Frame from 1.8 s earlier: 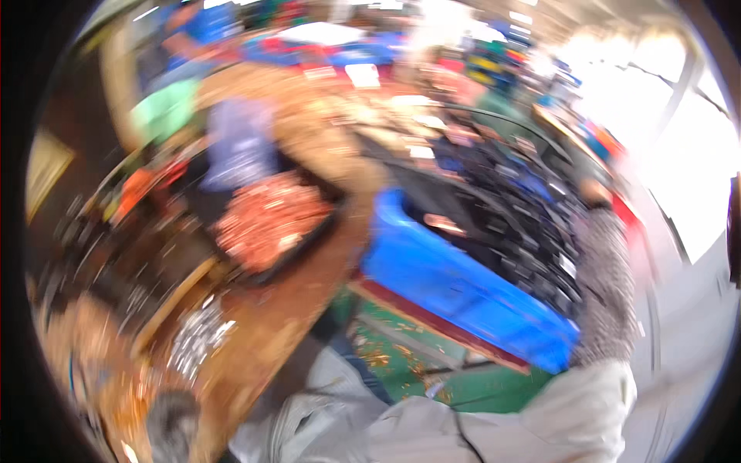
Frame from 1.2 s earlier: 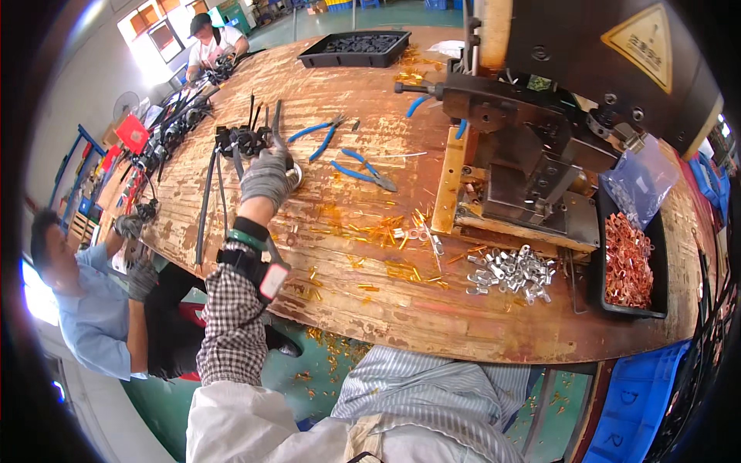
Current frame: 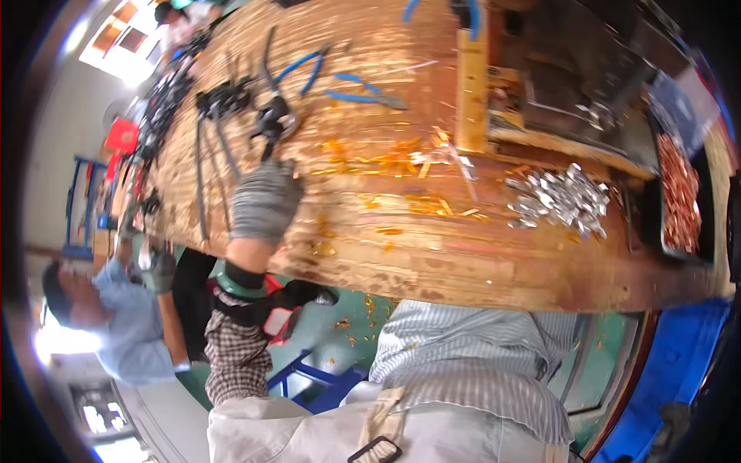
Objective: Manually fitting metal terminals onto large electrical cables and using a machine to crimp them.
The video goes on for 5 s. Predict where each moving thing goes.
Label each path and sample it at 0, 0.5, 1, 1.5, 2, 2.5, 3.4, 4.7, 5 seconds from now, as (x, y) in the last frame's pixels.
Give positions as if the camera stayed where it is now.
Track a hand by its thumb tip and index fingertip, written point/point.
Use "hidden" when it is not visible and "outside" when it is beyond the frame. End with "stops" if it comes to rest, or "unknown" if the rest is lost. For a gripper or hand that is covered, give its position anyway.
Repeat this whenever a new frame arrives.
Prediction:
black cable assembly with round metal-capped connector: (273, 120) (287, 101) stops
copper ring terminal: hidden hidden (473, 204) (485, 217) (695, 226) hidden hidden hidden hidden
copper ring terminal: hidden (436, 143) (436, 143) (436, 143) (445, 143) (454, 142) (577, 232) (682, 300) (660, 275)
copper ring terminal: hidden hidden hidden hidden hidden hidden hidden (682, 300) (662, 278)
left hand: (307, 172)/(301, 152) (369, 173)/(362, 153) (463, 208)/(450, 213) (484, 228)/(466, 227) (397, 156)/(402, 139) (431, 159)/(428, 139) (427, 130)/(434, 117) (504, 218)/(512, 200) (334, 199)/(332, 181)
right hand: (675, 412)/(677, 398) (547, 330)/(549, 315) (506, 253)/(502, 219) (494, 236)/(503, 205) (683, 220)/(690, 213) (678, 202)/(684, 182) (588, 241)/(585, 227) (678, 305)/(683, 299) (603, 252)/(607, 244)

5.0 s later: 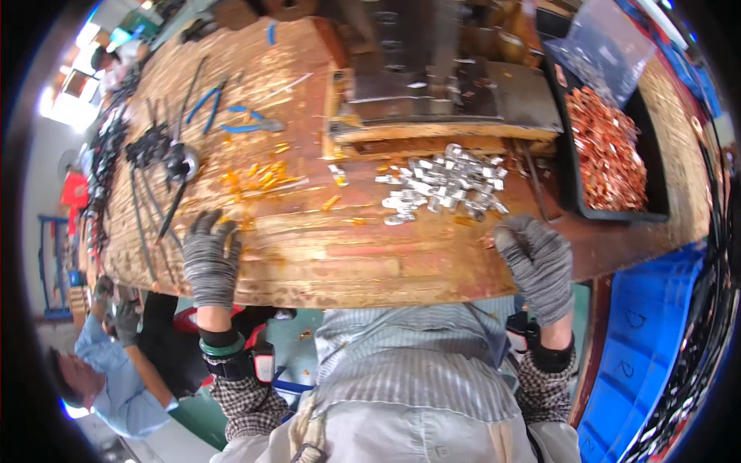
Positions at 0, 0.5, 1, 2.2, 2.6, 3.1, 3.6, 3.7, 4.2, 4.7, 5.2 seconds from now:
black cable assembly with round metal-capped connector: (179, 163) (179, 163) (155, 160) (278, 246) (245, 242) (263, 231) stops
copper ring terminal: (572, 252) (502, 220) stops
copper ring terminal: (581, 254) (518, 226) stops
left hand: (235, 241)/(229, 226) (173, 165)/(158, 142) (157, 165)/(150, 151) (384, 283)/(391, 256) (360, 250)/(365, 225) (378, 241)/(387, 221) (386, 218)/(395, 204) (389, 215)/(395, 201) (391, 215)/(395, 199) (393, 218)/(401, 197) (395, 229)/(409, 196)
right hand: (502, 239)/(508, 229) (525, 255)/(530, 241) (470, 281)/(472, 264) (409, 291)/(416, 268) (448, 249)/(447, 227) (437, 250)/(429, 226) (432, 244)/(426, 227) (431, 246)/(427, 229) (436, 228)/(437, 222) (432, 226)/(430, 219) (439, 226)/(432, 217)

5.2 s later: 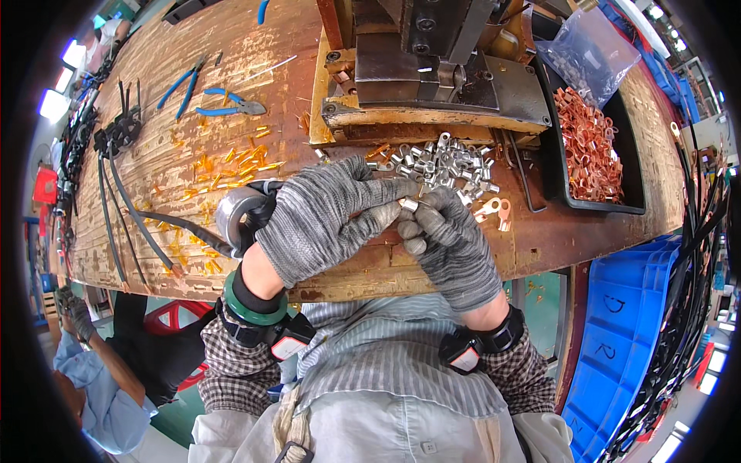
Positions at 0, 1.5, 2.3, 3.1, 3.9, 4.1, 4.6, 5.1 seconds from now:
black cable assembly with round metal-capped connector: (243, 215) (236, 162) (268, 112) (242, 129) (279, 337) (288, 352) (253, 345) (158, 211)
silver ring terminal: (410, 205) (463, 134) (446, 69) (400, 71) hidden hidden hidden hidden
left hand: (386, 215)/(399, 183) (238, 168)/(238, 144) (236, 105)/(235, 103) (231, 113)/(229, 105) (269, 336)/(246, 339) (289, 376)/(294, 349) (237, 379)/(239, 362) (235, 213)/(232, 171)
right hand: (431, 212)/(423, 204) (484, 140)/(478, 132) (467, 64)/(451, 59) (560, 73)/(547, 62) (593, 125)/(584, 117) (526, 268)/(539, 245) (439, 354)/(423, 330) (398, 275)/(398, 254)

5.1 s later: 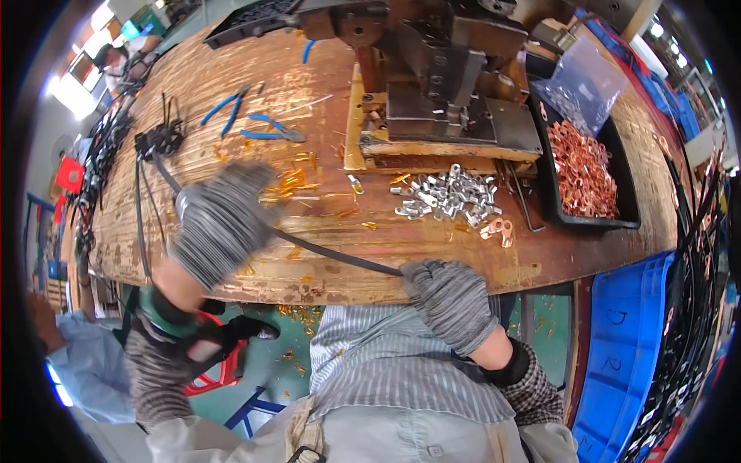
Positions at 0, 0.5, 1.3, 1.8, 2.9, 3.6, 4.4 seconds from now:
black cable assembly with round metal-capped connector: (203, 211) (223, 208) (228, 208) (224, 209) (254, 186) (254, 177) (243, 183)
copper ring terminal: (491, 228) (491, 228) (488, 230) (466, 236) (474, 147) (463, 113) (437, 109)
left hand: (270, 225)/(270, 188) (404, 284)/(411, 264) (427, 246)/(433, 225) (425, 252)/(430, 230) (354, 143)/(345, 133) (335, 118)/(338, 111) (324, 111)/(336, 101)
right hand: (413, 285)/(413, 267) (429, 286)/(423, 274) (486, 236)/(481, 213) (469, 242)/(454, 226) (498, 148)/(481, 135) (482, 109)/(470, 101) (498, 96)/(490, 93)

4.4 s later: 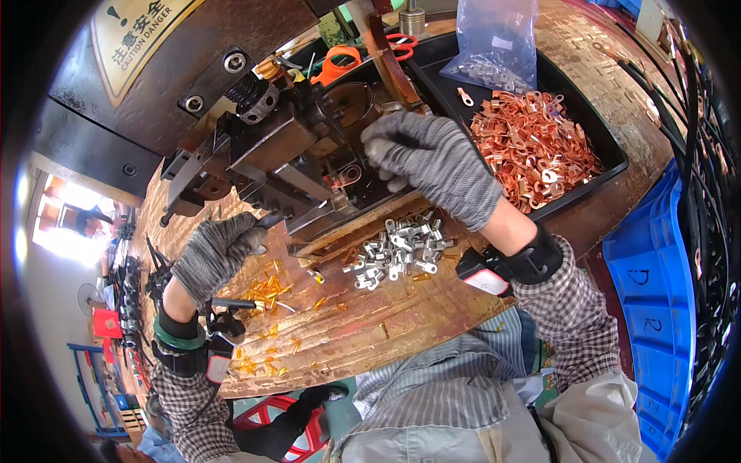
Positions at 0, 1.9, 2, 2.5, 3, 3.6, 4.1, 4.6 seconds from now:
black cable assembly with round metal-capped connector: (225, 324) (231, 354) (228, 379) (318, 378) hidden hidden hidden hidden
black cable assembly with round connector and thin wire: (160, 284) (160, 284) (160, 284) (160, 284) (160, 284) (160, 284) (161, 299) (173, 287)
copper ring terminal: (346, 176) (444, 277) (421, 227) (644, 357) hidden hidden hidden hidden
left hand: (252, 241)/(259, 224) (248, 353)/(225, 338) (235, 363)/(221, 352) (297, 424)/(249, 381) outside/(386, 419) (341, 364)/(343, 324) (191, 281)/(183, 271) (180, 280)/(172, 279)
right hand: (372, 148)/(369, 144) (439, 306)/(437, 286) (396, 318)/(389, 280) (280, 397)/(248, 360) unknown

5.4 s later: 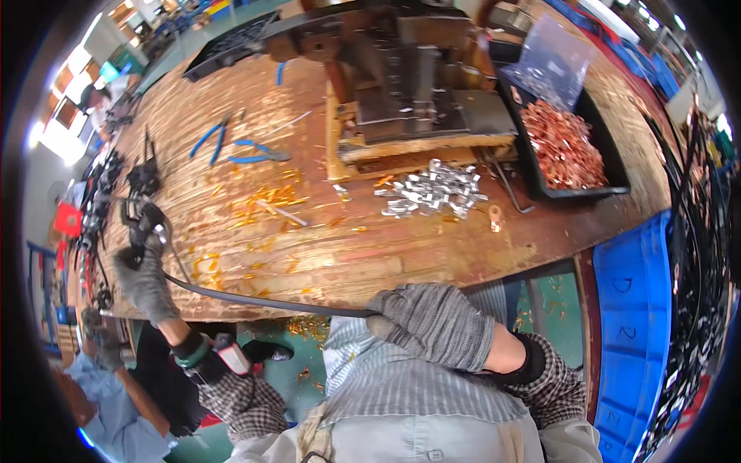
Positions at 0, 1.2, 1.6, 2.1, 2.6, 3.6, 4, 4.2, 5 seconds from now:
black cable assembly with round connector and thin wire: (146, 229) (310, 160) (330, 154) (336, 152) (321, 161) (197, 201) (223, 196) (223, 190) (192, 170)
copper ring terminal: (494, 218) (494, 218) (484, 230) (441, 225) (438, 236) (443, 234) (441, 226) (453, 220) (453, 189)
left hand: (155, 231)/(141, 239) (402, 249)/(402, 228) (406, 239)/(401, 222) (405, 242)/(401, 224) (402, 244)/(400, 224) (216, 257)/(189, 248) (208, 226)/(196, 216) (198, 222)/(176, 211) (169, 206)/(160, 202)
right hand: (377, 328)/(372, 300) (502, 240)/(493, 223) (483, 227)/(478, 216) (456, 230)/(446, 213) (453, 237)/(440, 223) (451, 232)/(445, 227) (454, 226)/(446, 217) (468, 221)/(457, 212) (475, 188)/(460, 178)

